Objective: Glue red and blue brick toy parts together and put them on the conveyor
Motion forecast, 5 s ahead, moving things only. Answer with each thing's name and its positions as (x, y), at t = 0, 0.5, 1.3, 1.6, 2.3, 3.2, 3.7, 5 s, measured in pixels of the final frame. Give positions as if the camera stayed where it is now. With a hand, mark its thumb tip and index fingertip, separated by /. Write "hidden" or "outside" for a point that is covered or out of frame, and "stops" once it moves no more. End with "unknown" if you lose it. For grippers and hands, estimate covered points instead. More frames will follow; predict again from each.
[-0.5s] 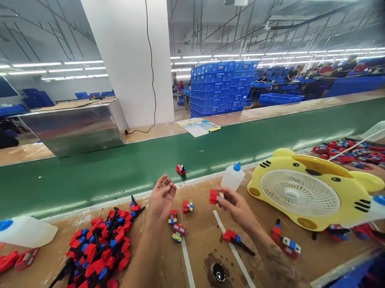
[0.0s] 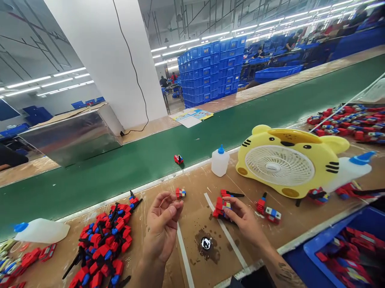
red brick toy torso: (222, 208) (221, 210) (216, 210) (215, 209) (217, 210) (182, 220) (170, 227) (169, 226)
left hand: (175, 206)/(167, 194) (183, 212)/(174, 195) (178, 210)/(170, 196) (176, 208)/(169, 197) (178, 205)/(172, 196) (183, 224)/(182, 215) (174, 230)/(170, 220) (172, 229)/(171, 222)
right hand: (225, 207)/(222, 200) (225, 212)/(222, 204) (218, 211)/(216, 204) (216, 211)/(215, 204) (218, 212)/(216, 204) (198, 227)/(191, 212) (228, 221)/(226, 214) (231, 220)/(228, 219)

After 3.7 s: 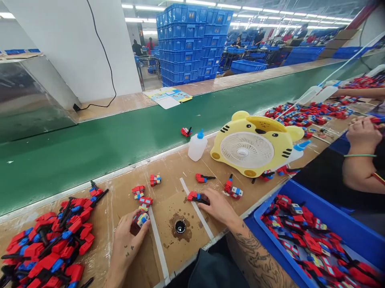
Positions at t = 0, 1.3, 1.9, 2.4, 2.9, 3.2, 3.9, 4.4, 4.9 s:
red brick toy torso: (142, 218) (142, 218) (142, 217) (141, 216) (141, 216) (142, 215) (138, 216) (132, 224) (149, 225)
red and blue brick arm with black rod: (202, 178) (202, 178) (202, 178) (202, 178) (202, 177) (221, 174) hidden hidden hidden
red and blue brick arm with black rod: (195, 197) (194, 197) (199, 194) (204, 191) (201, 186) (218, 179) hidden hidden hidden
left hand: (147, 220)/(142, 210) (144, 219)/(143, 212) (144, 220)/(144, 212) (145, 218)/(144, 212) (144, 220)/(144, 212) (144, 220)/(143, 212) (115, 219)/(119, 214) (135, 229)/(134, 218) (116, 261)/(112, 240)

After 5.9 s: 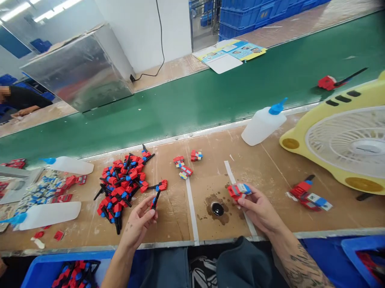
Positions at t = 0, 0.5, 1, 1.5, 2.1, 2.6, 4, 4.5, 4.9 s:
red brick toy torso: (239, 191) (233, 190) (235, 193) (237, 197) (241, 187) (246, 189) hidden hidden (163, 126)
red brick toy torso: (196, 155) (196, 155) (196, 155) (196, 155) (196, 155) (196, 155) (196, 155) (192, 157) (217, 153)
red and blue brick arm with black rod: (159, 189) (184, 208) (192, 209) (184, 195) (190, 201) (228, 219) hidden (162, 123) (161, 124)
left hand: (155, 209)/(153, 197) (180, 199)/(184, 195) (187, 215)/(191, 197) (179, 196)/(177, 189) (181, 207)/(183, 196) (207, 218)/(226, 221) unknown
right hand: (235, 198)/(234, 184) (240, 194)/(230, 186) (230, 205)/(231, 184) (230, 208)/(230, 186) (248, 186)/(235, 181) (253, 190)/(239, 182) (201, 169)/(200, 151) (201, 161)/(186, 154) (216, 157)/(216, 149)

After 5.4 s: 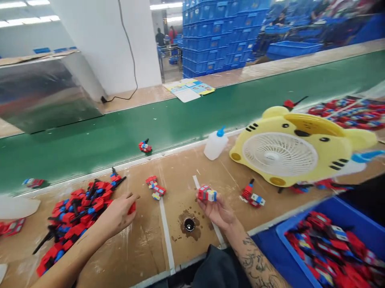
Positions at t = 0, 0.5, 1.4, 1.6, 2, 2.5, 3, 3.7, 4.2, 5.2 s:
red brick toy torso: (206, 194) (209, 200) (214, 200) (212, 204) (203, 205) (174, 192) (180, 169) (188, 138) stops
red brick toy torso: (159, 192) (159, 192) (159, 192) (159, 192) (159, 192) (159, 192) (159, 192) (195, 186) (199, 200) (207, 202)
red and blue brick arm with black rod: (131, 208) (152, 226) (200, 224) (197, 222) (188, 204) (165, 183) (137, 142) (183, 135) stops
red and blue brick arm with black rod: hidden (113, 215) (113, 215) (113, 215) (113, 215) (113, 215) hidden hidden (128, 210) (184, 236)
left hand: (135, 210)/(141, 201) (146, 234)/(153, 224) (186, 232)/(197, 231) (182, 227)/(193, 219) (184, 216)/(184, 200) (183, 195)/(171, 181) (147, 148)/(138, 142) unknown
right hand: (217, 194)/(206, 187) (217, 203)/(207, 194) (219, 205)/(209, 193) (215, 215)/(208, 197) (203, 220)/(201, 198) (176, 200)/(174, 186) (167, 197)/(166, 185) (192, 193)/(190, 179) (202, 214)/(197, 191) (207, 211)/(205, 194)

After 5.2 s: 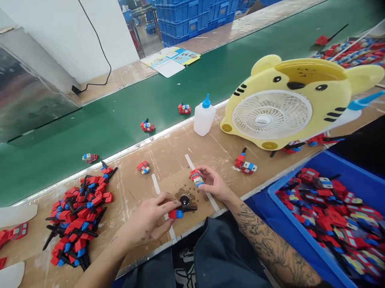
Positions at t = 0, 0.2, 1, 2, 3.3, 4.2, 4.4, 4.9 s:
red brick toy torso: (197, 178) (198, 177) (195, 184) (160, 147) (170, 105) stops
red brick toy torso: (143, 167) (143, 167) (143, 167) (143, 167) (165, 168) (201, 176) (203, 179) (196, 179)
red and blue brick arm with black rod: (177, 214) (184, 209) (175, 182) (154, 139) (167, 103) stops
red and blue brick arm with black rod: (105, 168) (105, 168) (105, 168) (105, 168) (111, 162) (182, 210) (187, 211) (172, 189)
left hand: (171, 217)/(183, 206) (175, 211)/(191, 206) (173, 190)/(173, 177) (164, 149)/(157, 135) (117, 164)/(112, 164) (175, 213)/(191, 210) (185, 215)/(198, 213) (174, 195)/(171, 182)
right hand: (198, 187)/(196, 171) (199, 186)/(196, 170) (193, 199)/(191, 177) (160, 155)/(163, 146) (163, 176)/(160, 161) (203, 186)/(200, 169) (204, 188)/(201, 171) (199, 187)/(197, 171)

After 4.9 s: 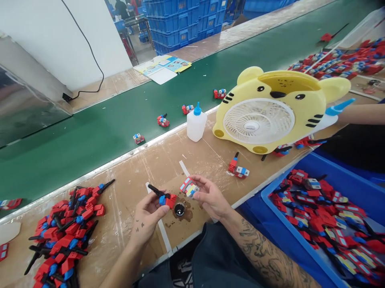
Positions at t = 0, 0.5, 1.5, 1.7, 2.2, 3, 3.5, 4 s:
red brick toy torso: (189, 188) (170, 191) (134, 144) (129, 139) (143, 136) stops
red brick toy torso: (139, 139) (139, 139) (151, 136) (164, 155) (189, 179) (193, 190) (199, 188) (194, 186)
red and blue brick arm with black rod: (165, 199) (156, 189) (131, 135) (127, 136) (140, 132) stops
red and blue brick arm with black rod: (100, 189) (100, 189) hidden hidden (98, 189) (147, 201) (180, 220) (169, 194)
left hand: (168, 206)/(165, 192) (162, 194)/(158, 182) (140, 140)/(133, 135) (137, 143)/(126, 133) (103, 192)/(104, 186) (145, 209)/(150, 193) (176, 226)/(191, 222) (172, 203)/(170, 187)
right hand: (193, 196)/(190, 179) (171, 202)/(173, 184) (150, 144)/(147, 136) (165, 160)/(164, 150) (195, 171)/(187, 167) (199, 200)/(191, 180) stops

